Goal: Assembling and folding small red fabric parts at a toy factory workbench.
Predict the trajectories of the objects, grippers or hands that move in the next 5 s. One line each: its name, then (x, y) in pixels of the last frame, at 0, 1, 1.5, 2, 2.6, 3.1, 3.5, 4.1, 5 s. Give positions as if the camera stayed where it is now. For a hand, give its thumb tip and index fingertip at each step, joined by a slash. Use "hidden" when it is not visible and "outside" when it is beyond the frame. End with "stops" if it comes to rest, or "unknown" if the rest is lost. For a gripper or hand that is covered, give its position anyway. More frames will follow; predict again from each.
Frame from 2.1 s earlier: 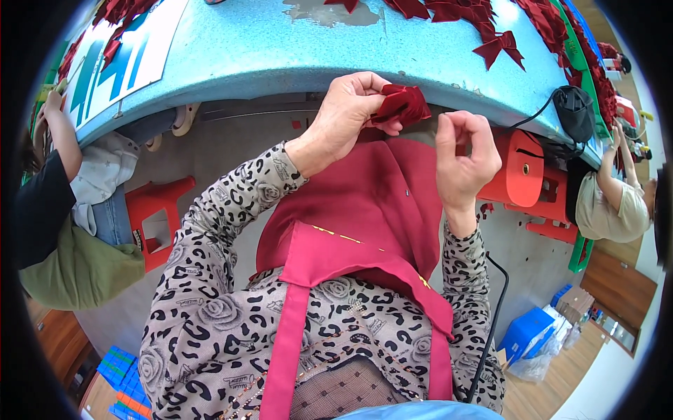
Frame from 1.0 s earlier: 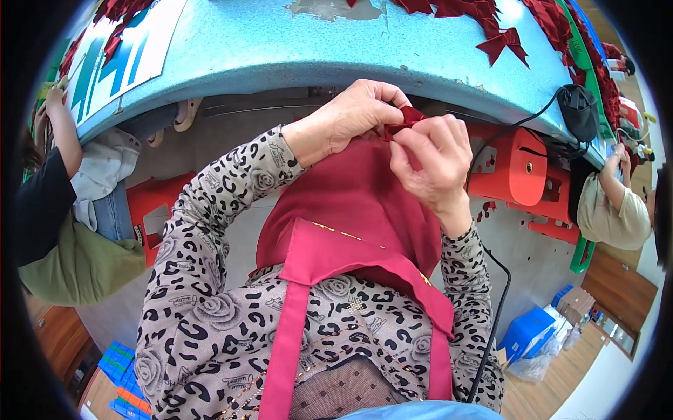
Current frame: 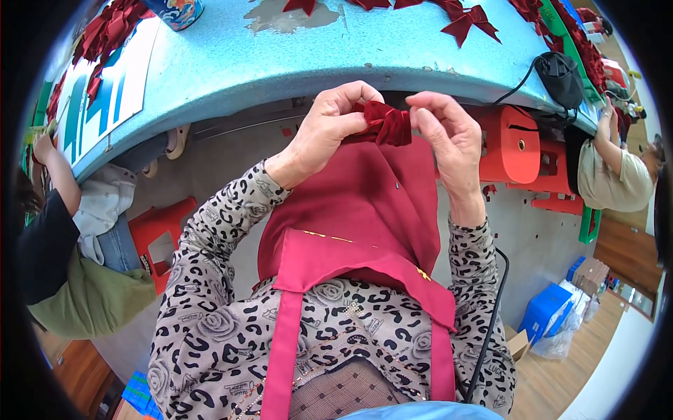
red velvet ribbon bow: (386, 124) (388, 128) (396, 124) (390, 120) (372, 121) (371, 114) (388, 109) (407, 126) (391, 124)
left hand: (369, 116)/(382, 105) (379, 125)/(381, 117) (379, 113)/(382, 107) (377, 111)/(384, 108) (364, 108)/(366, 106) (361, 110)/(365, 102) (379, 103)/(382, 95) (397, 116)/(397, 106) (375, 115)/(381, 117)
right hand: (421, 112)/(414, 105) (414, 133)/(409, 136) (431, 132)/(422, 133) (421, 126)/(416, 118) (398, 121)/(399, 117) (393, 110)/(390, 110) (407, 114)/(401, 119) (423, 133)/(423, 117) (409, 124)/(410, 122)

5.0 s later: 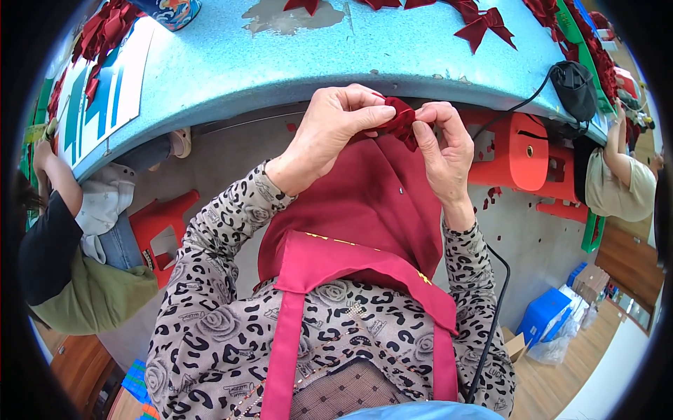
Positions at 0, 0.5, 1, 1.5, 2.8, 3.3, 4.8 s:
red velvet ribbon bow: (400, 120) (403, 122) (406, 121) (404, 127) (423, 123) (440, 131) (421, 120)
left hand: (383, 110)/(389, 113) (382, 123)/(385, 118) (387, 129)/(392, 124) (388, 120)/(392, 124) (405, 114)/(400, 106) (430, 127)/(429, 122) (405, 108)/(404, 106)
right hand: (417, 120)/(418, 117) (420, 116)/(417, 107) (404, 136)/(413, 106) (427, 126)/(423, 110) (452, 133)/(453, 124) (466, 120)/(462, 120) (443, 140)/(448, 130)

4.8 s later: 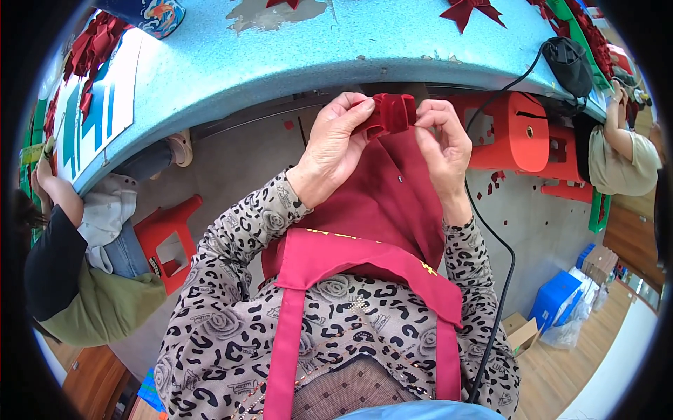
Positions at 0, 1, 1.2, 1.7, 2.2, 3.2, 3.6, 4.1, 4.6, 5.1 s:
red velvet ribbon bow: (391, 113) (379, 130) (376, 126) (410, 118) (420, 132) (407, 146) (406, 146) (410, 151) stops
left hand: (371, 101)/(372, 99) (366, 113)/(367, 114) (367, 110)/(365, 107) (395, 108)/(394, 106) (408, 122)/(406, 118) (398, 144)/(394, 127) (399, 141)/(395, 134) (396, 152)/(390, 146) (403, 143)/(400, 137) (408, 142)/(405, 139)
right hand: (419, 132)/(423, 121) (402, 118)/(406, 117) (405, 115)/(399, 114) (449, 119)/(446, 107) (442, 129)/(441, 120) (425, 141)/(427, 145) (418, 141)/(427, 145) (415, 136)/(412, 146) (419, 135)/(416, 143) (432, 135)/(427, 139)

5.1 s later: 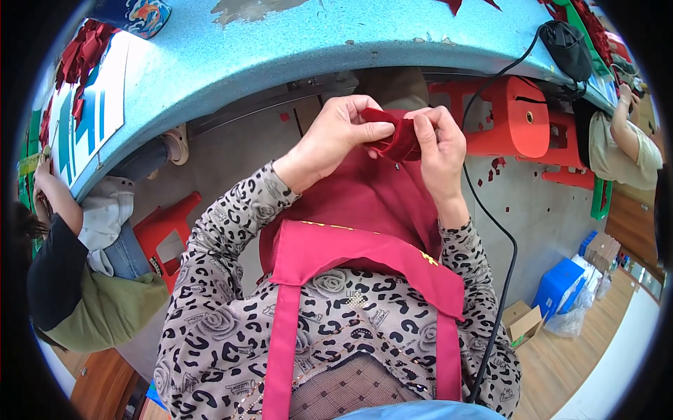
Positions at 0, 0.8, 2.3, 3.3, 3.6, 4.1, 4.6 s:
red velvet ribbon bow: (399, 135) (409, 124) (401, 120) (398, 116) (406, 116) (409, 124) (395, 130)
left hand: (392, 128)/(389, 126) (395, 115)/(397, 107) (387, 114)/(384, 109) (386, 118)/(379, 107) (391, 121)/(385, 114) (394, 130)/(393, 122) (376, 122)/(368, 115)
right hand: (421, 119)/(416, 125) (434, 132)/(432, 109) (423, 118)/(422, 113) (421, 116)/(414, 109) (423, 115)/(421, 104) (420, 113)/(416, 100) (407, 122)/(410, 117)

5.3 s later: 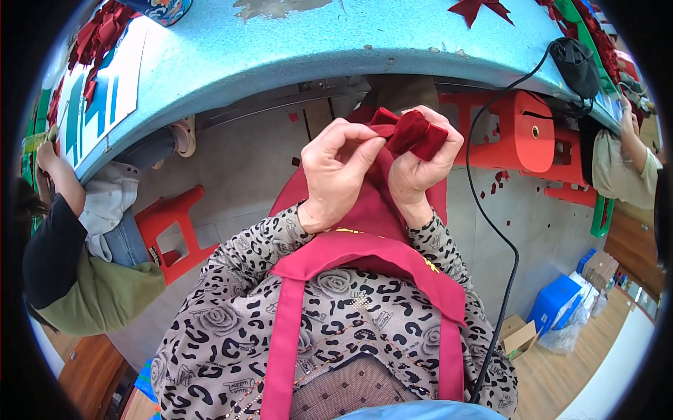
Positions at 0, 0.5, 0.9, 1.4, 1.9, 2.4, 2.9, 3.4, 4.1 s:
red velvet ribbon bow: (410, 133) (384, 120) (380, 118) (335, 137) (350, 131) (411, 127) (428, 126) (429, 131) (423, 120)
left hand: (380, 147)/(372, 140) (358, 119)/(350, 110) (358, 125)/(358, 124) (311, 142)/(309, 136) (331, 138)/(328, 132) (390, 135)/(389, 126) (412, 131)/(410, 122) (417, 125)/(415, 123) (406, 110)/(406, 105)
right hand: (418, 126)/(430, 121) (392, 110)/(406, 106) (386, 111)/(400, 107) (342, 130)/(347, 121) (355, 125)/(358, 115) (415, 123)/(415, 117) (438, 119)/(433, 110) (425, 124)/(426, 112) (437, 120)/(445, 121)

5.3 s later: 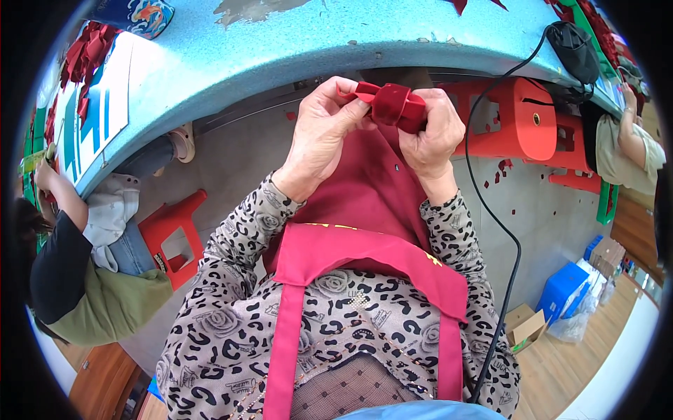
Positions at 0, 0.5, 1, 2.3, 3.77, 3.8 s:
red velvet ribbon bow: (391, 105) (402, 107) (384, 103) (368, 112) (352, 125) (352, 125)
left hand: (368, 100)/(368, 94) (376, 109)/(368, 104) (360, 94)/(357, 96) (339, 102)/(329, 98) (324, 132)/(330, 131) (324, 131)/(331, 130)
right hand: (408, 99)/(421, 92) (418, 104)/(419, 91) (409, 99)/(413, 99) (378, 113)/(381, 96) (354, 124)/(368, 112) (354, 124)/(368, 112)

